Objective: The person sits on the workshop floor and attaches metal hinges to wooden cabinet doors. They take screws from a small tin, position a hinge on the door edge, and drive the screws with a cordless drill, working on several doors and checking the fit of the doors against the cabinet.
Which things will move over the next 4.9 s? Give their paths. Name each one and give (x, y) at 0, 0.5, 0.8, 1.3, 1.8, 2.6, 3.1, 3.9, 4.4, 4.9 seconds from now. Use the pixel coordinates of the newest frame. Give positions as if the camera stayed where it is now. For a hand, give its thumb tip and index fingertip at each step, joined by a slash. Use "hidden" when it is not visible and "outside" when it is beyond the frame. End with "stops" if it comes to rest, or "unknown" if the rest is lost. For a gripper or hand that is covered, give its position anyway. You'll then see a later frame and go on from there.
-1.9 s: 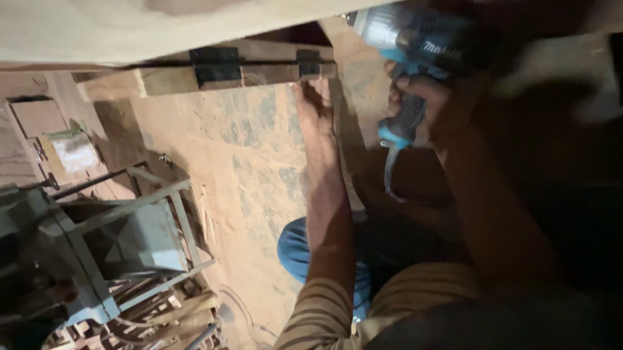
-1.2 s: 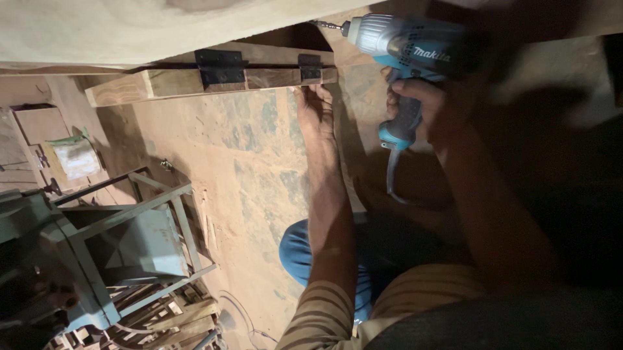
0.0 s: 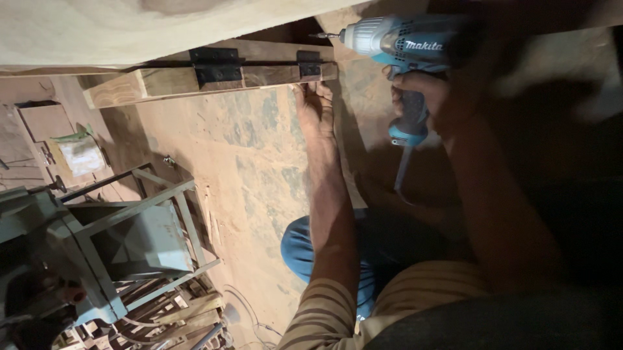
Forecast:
blue Makita drill: (411, 60) (405, 65) (405, 69) (404, 70) (402, 71) (399, 75) (399, 74) (435, 82) (455, 130) (443, 148)
patterned wooden cabinet door: (222, 81) (222, 81) (222, 80) (221, 80) (222, 81) (221, 79) (217, 76) (217, 58) (243, 82) (378, 91)
left hand: (289, 82)/(303, 67) (290, 82)/(303, 69) (288, 80)/(303, 65) (290, 82)/(304, 67) (290, 82)/(303, 70) (291, 81)/(303, 67) (288, 77)/(301, 64) (221, 98)/(233, 85) (202, 111)/(200, 93) (431, 222)/(402, 185)
right hand: (391, 80)/(389, 76) (393, 85)/(401, 69) (389, 90)/(391, 78) (390, 90)/(390, 84) (390, 94)/(397, 83) (387, 99)/(407, 98) (384, 97)/(391, 104) (419, 92)/(419, 92) (426, 149)/(439, 135) (429, 137)/(430, 103)

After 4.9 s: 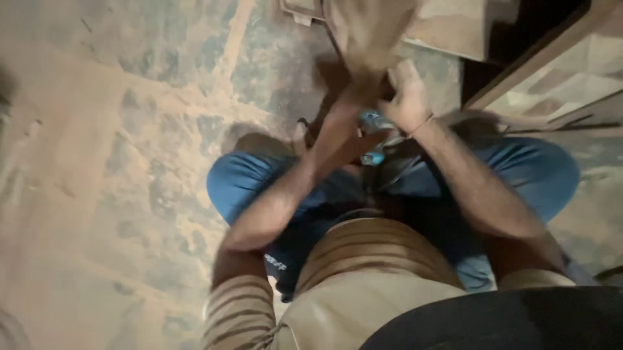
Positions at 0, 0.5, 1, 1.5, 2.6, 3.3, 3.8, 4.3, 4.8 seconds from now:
patterned wooden cabinet door: (368, 29) outside outside (421, 19) outside outside outside outside outside
left hand: (383, 131)/(375, 94) (381, 142)/(379, 113) (390, 169)/(385, 140) (390, 177)/(386, 149) (383, 175)/(380, 150) (389, 174)/(388, 149) (386, 178)/(383, 152) (390, 176)/(388, 150) (393, 179)/(390, 153)
right hand: (375, 89)/(387, 60) (405, 30)/(419, 9) (405, 41)/(421, 15) (409, 47)/(429, 16) (405, 30)/(416, 10) (405, 33)/(417, 12) (406, 37)/(416, 17) (406, 35)/(416, 14) (402, 34)/(414, 9)

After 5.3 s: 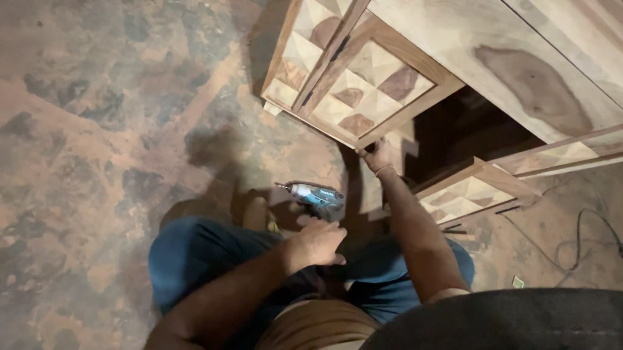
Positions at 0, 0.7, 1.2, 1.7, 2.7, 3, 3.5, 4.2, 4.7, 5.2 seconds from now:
patterned wooden cabinet door: (373, 87) (363, 95) (367, 94) (371, 90) (372, 90) (375, 94) (372, 105) (380, 106) (373, 90) (381, 87)
left hand: (342, 264)/(338, 239) (336, 268)/(332, 244) (338, 270)/(334, 244) (341, 267)/(336, 242) (343, 269)/(337, 243) (341, 267)/(338, 244) (336, 189)/(323, 165) (350, 131)/(330, 124) (342, 122)/(322, 102) (387, 84)/(369, 30)
right hand: (349, 146)/(359, 135) (352, 150)/(359, 136) (357, 149)/(361, 141) (351, 144)/(364, 123) (352, 145)/(368, 122) (355, 145)/(363, 131) (353, 147)/(369, 129) (352, 146)/(357, 138) (352, 143)/(358, 130) (350, 142)/(366, 121)

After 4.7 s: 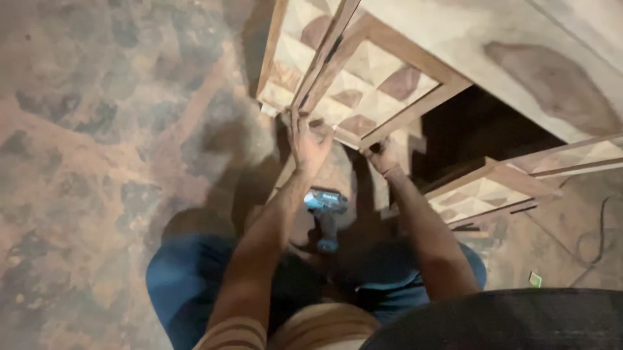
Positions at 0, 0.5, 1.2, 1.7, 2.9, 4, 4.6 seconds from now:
patterned wooden cabinet door: (373, 87) (380, 85) (371, 93) (371, 95) (364, 90) (362, 101) (265, 84)
left hand: (339, 124)/(317, 104) (385, 83)/(362, 27) (382, 86)/(362, 25) (381, 85)/(353, 61) (358, 190)/(346, 158) (355, 187)/(337, 146) (206, 54)/(169, 28)
right hand: (353, 143)/(359, 129) (350, 143)/(367, 120) (352, 147)/(366, 123) (353, 143)/(363, 125) (356, 153)/(361, 139) (341, 174)/(343, 164) (325, 200)/(330, 192)

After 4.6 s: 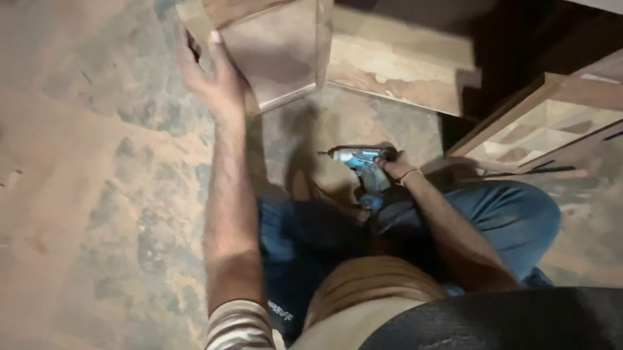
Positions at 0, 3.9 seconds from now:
patterned wooden cabinet door: (273, 49) (298, 3)
left hand: (214, 36)/(181, 21) outside
right hand: (370, 155)/(377, 147) (536, 63)/(543, 78)

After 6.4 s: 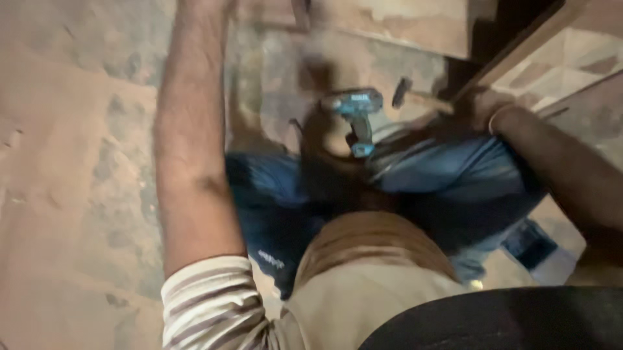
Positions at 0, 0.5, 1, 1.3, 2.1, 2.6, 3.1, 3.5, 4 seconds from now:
wooden-handled hammer: (428, 101) hidden hidden hidden (408, 109) stops
right hand: (451, 117)/(466, 99) (391, 62)/(405, 18) (385, 33)/(401, 11) (390, 33)/(402, 12) (390, 34)/(402, 13) (390, 34)/(403, 13) (383, 34)/(397, 17) (392, 37)/(413, 12) (392, 36)/(411, 11)

